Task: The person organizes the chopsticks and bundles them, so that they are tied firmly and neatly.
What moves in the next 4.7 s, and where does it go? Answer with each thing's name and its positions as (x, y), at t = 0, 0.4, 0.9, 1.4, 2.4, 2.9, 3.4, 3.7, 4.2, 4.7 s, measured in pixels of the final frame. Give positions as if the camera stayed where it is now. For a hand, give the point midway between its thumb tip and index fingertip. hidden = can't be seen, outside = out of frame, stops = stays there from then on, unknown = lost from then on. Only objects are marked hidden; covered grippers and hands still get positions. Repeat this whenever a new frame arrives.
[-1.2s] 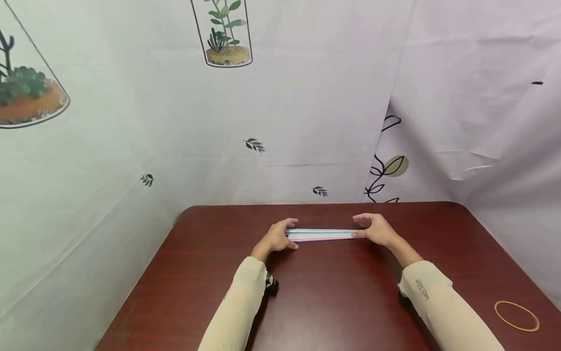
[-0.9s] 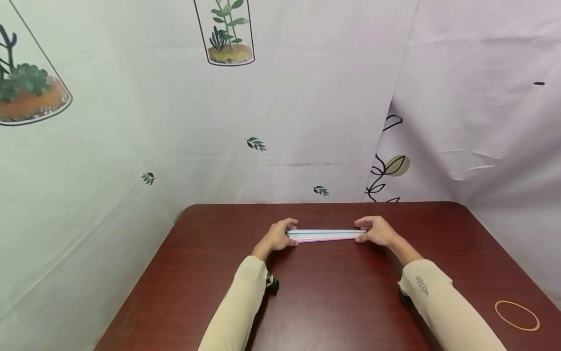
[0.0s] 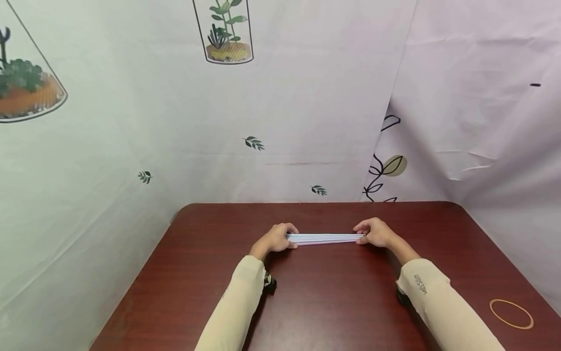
bundle of pastel chopsticks: (325, 238) (326, 240) (326, 240) (325, 242) (325, 237) (324, 237) (325, 236) (325, 235) (324, 224) (325, 218)
left hand: (294, 242) (291, 245) (291, 248) (291, 250) (291, 245) (288, 245) (291, 244) (291, 243) (294, 230) (292, 220)
right hand: (353, 239) (354, 241) (355, 245) (356, 247) (357, 243) (353, 242) (352, 245) (352, 242) (353, 227) (355, 221)

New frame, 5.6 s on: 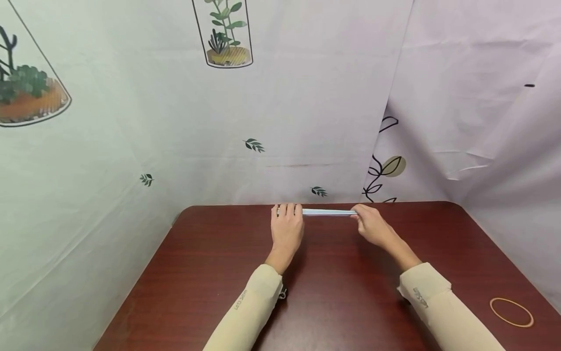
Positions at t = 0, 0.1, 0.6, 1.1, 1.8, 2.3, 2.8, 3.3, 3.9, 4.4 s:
left hand: (294, 213) (294, 214) (290, 215) (302, 215) (300, 218) (299, 216) (304, 216) (302, 214) (305, 212) (306, 210)
right hand: (351, 217) (351, 216) (349, 216) (349, 216) (349, 215) (349, 215) (348, 217) (339, 219) (342, 213) (345, 212)

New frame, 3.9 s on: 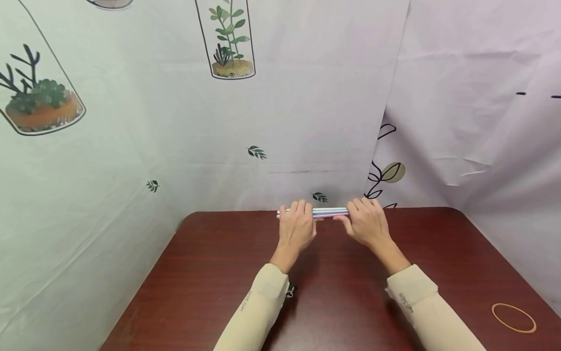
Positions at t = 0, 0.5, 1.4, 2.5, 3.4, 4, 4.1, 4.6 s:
bundle of pastel chopsticks: (326, 212) (328, 212) (328, 213) (330, 212) (338, 206) (337, 208) stops
left hand: (306, 216) (306, 214) (301, 214) (314, 219) (316, 210) stops
right hand: (342, 217) (344, 216) (348, 217) (349, 215) (358, 210) (362, 217) stops

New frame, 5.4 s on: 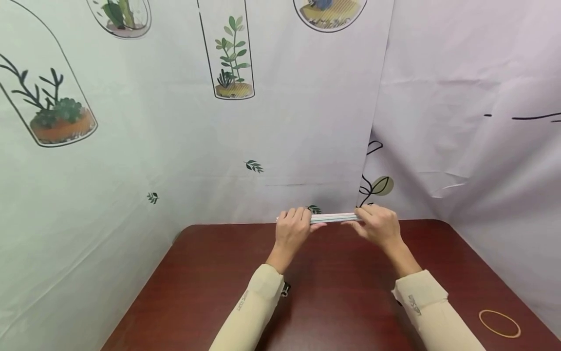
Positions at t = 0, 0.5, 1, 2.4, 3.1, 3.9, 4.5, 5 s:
left hand: (312, 223) (313, 222) (312, 220) (309, 218) (310, 216) (310, 214) (298, 206) (296, 206)
right hand: (349, 221) (360, 198) (350, 200) (354, 198) (354, 203) (338, 211) (344, 211) (344, 211)

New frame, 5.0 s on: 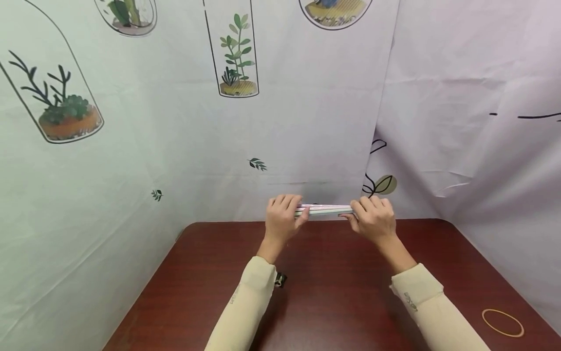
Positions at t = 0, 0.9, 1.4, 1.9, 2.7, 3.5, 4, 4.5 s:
yellow rubber band: (503, 323) (503, 323) (503, 323) (503, 323) (503, 323) (501, 320) (430, 267) (403, 217)
left hand: (300, 204) (309, 214) (308, 214) (311, 217) (307, 215) (302, 212) (297, 211) (297, 215)
right hand: (348, 210) (346, 209) (345, 207) (346, 206) (372, 208) (486, 315) (427, 254) (397, 206)

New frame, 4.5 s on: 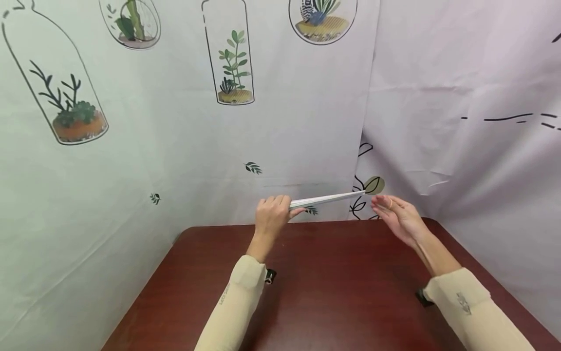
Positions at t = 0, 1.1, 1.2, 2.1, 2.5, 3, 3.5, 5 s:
yellow rubber band: (382, 205) (349, 198) (350, 198) (356, 202) (354, 204) (357, 205) (357, 205) (345, 199)
right hand: (380, 200) (341, 196) (343, 199) (350, 198) (366, 189) (347, 188) (350, 193) (335, 199)

